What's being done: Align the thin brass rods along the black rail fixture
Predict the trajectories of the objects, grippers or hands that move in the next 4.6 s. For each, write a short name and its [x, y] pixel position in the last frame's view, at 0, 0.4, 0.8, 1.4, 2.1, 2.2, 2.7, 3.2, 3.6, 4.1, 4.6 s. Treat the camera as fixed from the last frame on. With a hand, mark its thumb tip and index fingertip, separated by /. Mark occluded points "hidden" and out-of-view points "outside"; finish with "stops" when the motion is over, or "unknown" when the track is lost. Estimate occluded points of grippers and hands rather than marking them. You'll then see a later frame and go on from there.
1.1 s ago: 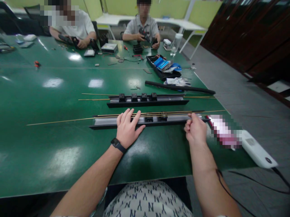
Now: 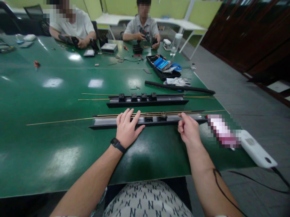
thin brass rod: [172, 114] [169, 114] [167, 114] [163, 114] [157, 115] [156, 115] [150, 115] [146, 115] [145, 116] [144, 116] [146, 115]
right hand: [181, 113]/[180, 116] [178, 113]/[178, 117] [181, 114]/[180, 116] [180, 112]/[179, 117] [181, 113]/[179, 116] [180, 113]/[178, 116] [178, 113]/[176, 116] [176, 113]/[173, 117] [179, 113]/[177, 116] [177, 113]/[173, 116] [177, 113]/[173, 117]

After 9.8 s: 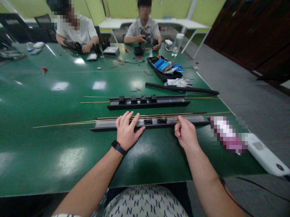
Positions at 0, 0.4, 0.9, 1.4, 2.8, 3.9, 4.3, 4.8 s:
thin brass rod: [140, 118] [140, 118] [138, 118] [137, 118] [131, 116] stops

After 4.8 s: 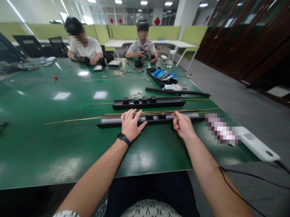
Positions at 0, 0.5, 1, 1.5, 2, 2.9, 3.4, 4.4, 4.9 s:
thin brass rod: [132, 115] [132, 116] [132, 116] [131, 116] [132, 116] [129, 115] [128, 115] stops

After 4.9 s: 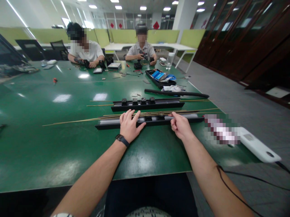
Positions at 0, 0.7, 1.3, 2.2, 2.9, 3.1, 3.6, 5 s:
thin brass rod: [124, 116] [123, 116] [122, 117] [121, 118] [118, 118] [117, 119] [113, 119] [109, 119]

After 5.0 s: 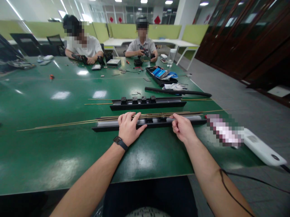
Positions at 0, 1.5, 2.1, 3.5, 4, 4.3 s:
thin brass rod: [107, 119] [102, 120] [101, 120] [99, 120] stops

